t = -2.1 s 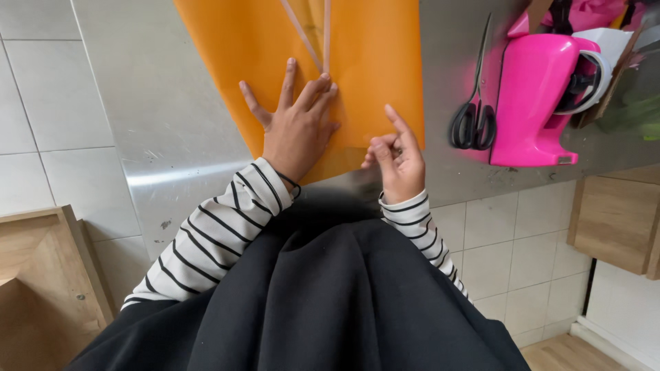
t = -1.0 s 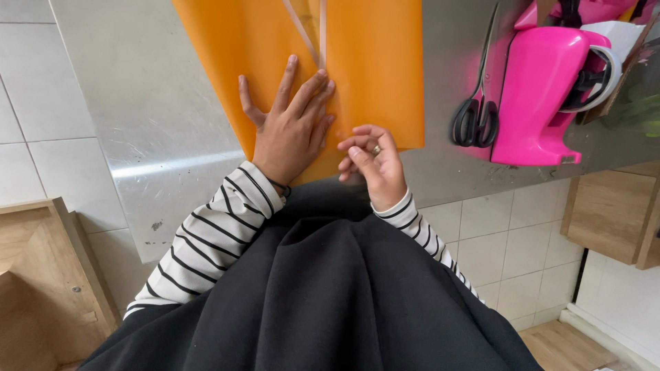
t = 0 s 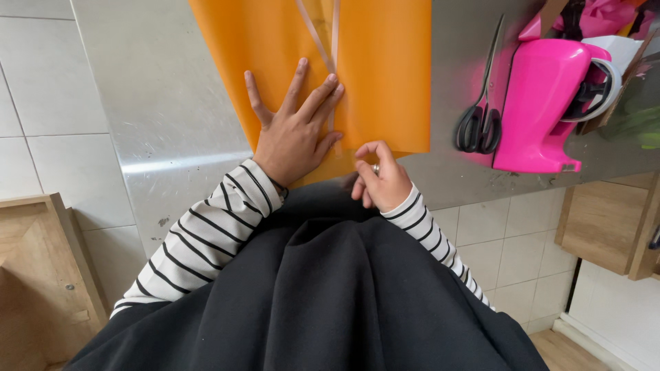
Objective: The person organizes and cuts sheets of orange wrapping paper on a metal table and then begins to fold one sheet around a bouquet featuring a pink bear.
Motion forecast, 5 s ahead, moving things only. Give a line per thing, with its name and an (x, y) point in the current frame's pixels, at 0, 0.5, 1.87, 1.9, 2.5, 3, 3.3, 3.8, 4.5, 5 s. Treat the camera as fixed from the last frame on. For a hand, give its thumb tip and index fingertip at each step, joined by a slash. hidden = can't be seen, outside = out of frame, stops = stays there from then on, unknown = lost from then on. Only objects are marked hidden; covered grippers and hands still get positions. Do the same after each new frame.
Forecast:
folded orange wrapping sheet: (326, 60) (326, 56) (325, 47) (326, 47) (323, 54) (331, 54) (328, 56) (345, 53) (380, 77) (383, 76)
left hand: (344, 137)/(344, 92) (344, 135)/(344, 90) (351, 140)/(368, 108) (350, 140)/(368, 108) (348, 142)/(366, 111) (353, 139)/(372, 108) (352, 139)/(370, 107) (365, 151)/(380, 114) (394, 140)/(390, 132) (382, 134)/(403, 116)
right hand: (362, 167)/(360, 162) (404, 189)/(382, 170) (560, 179)/(553, 180) (559, 179)/(550, 179) (477, 192)/(473, 186) (358, 145)/(394, 103) (357, 147)/(391, 101) (550, 162)/(553, 154) (569, 170)/(557, 176) (536, 177)/(522, 179)

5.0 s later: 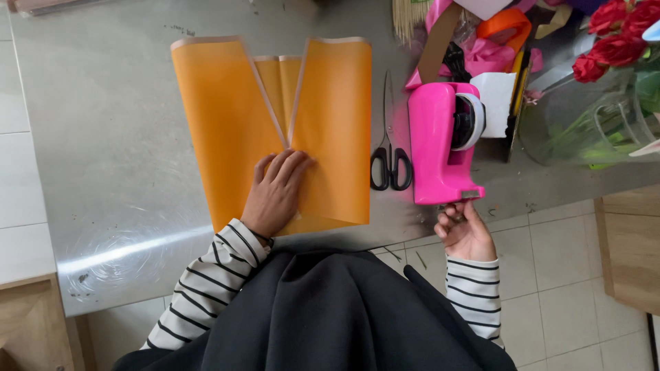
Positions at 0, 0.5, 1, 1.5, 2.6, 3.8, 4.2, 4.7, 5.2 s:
folded orange wrapping sheet: (284, 136) (281, 136) (283, 136) (283, 135) (272, 136) (271, 127) (272, 127) (272, 128) (275, 132)
left hand: (294, 185)/(311, 167) (303, 181)/(278, 146) (305, 181)/(277, 145) (302, 179)/(283, 145) (271, 179)/(255, 147) (298, 186)/(289, 150) stops
right hand: (470, 211)/(457, 215) (339, 177)/(339, 151) (292, 144)/(288, 95) (293, 148)/(293, 91) (309, 177)/(312, 144) (498, 191)/(502, 195) (489, 214)/(490, 219) (393, 212)/(390, 212) (311, 127)/(314, 124)

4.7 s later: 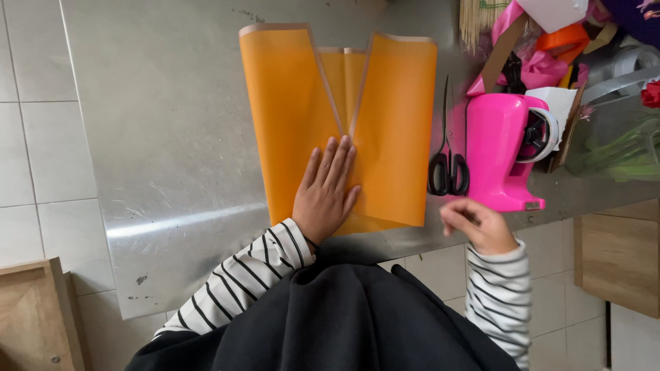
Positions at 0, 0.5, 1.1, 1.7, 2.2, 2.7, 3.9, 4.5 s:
right hand: (448, 219)/(442, 218) (368, 128)/(370, 124) (357, 129)/(364, 128) (379, 136)/(371, 120) (464, 152)/(464, 133) (544, 200)/(543, 201) (347, 131)/(356, 108) (374, 110)/(386, 104)

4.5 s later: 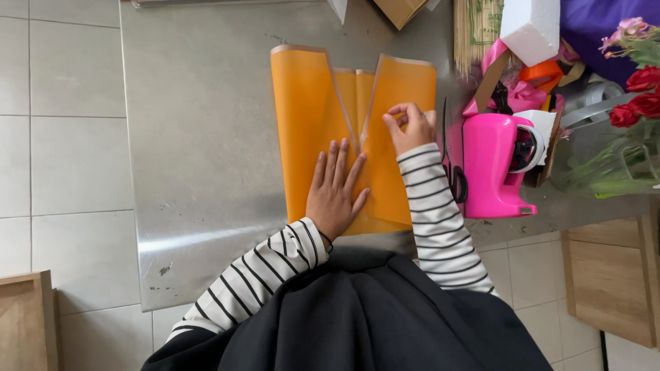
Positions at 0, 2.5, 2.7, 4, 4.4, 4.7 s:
folded orange wrapping sheet: (353, 142) (305, 120) (307, 128) (280, 72) (272, 68) (272, 63)
bouquet with pink bear: (394, 10) (394, 10) outside (365, 133) (359, 128) (356, 123)
left hand: (371, 194)/(366, 157) (293, 195)/(244, 173) (298, 203)/(293, 197) (317, 179)/(307, 163) (323, 174)/(320, 166) (323, 182)/(327, 185)
right hand: (380, 123)/(391, 118) (522, 45)/(540, 35) outside (362, 213)/(403, 166) (357, 208)/(397, 161) (356, 205)/(394, 158)

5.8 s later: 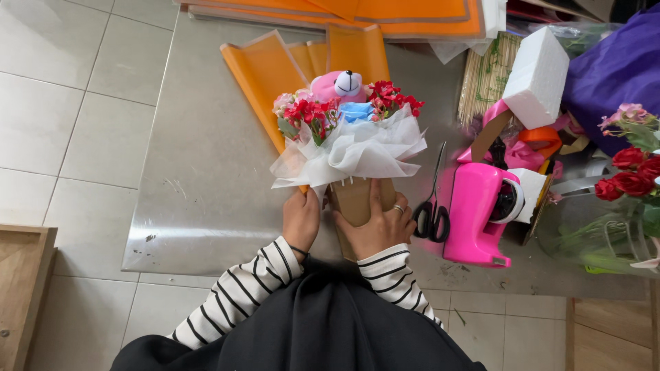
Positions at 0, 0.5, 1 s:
left hand: (310, 193)/(317, 210) (314, 198)/(314, 213) (355, 191)/(329, 202)

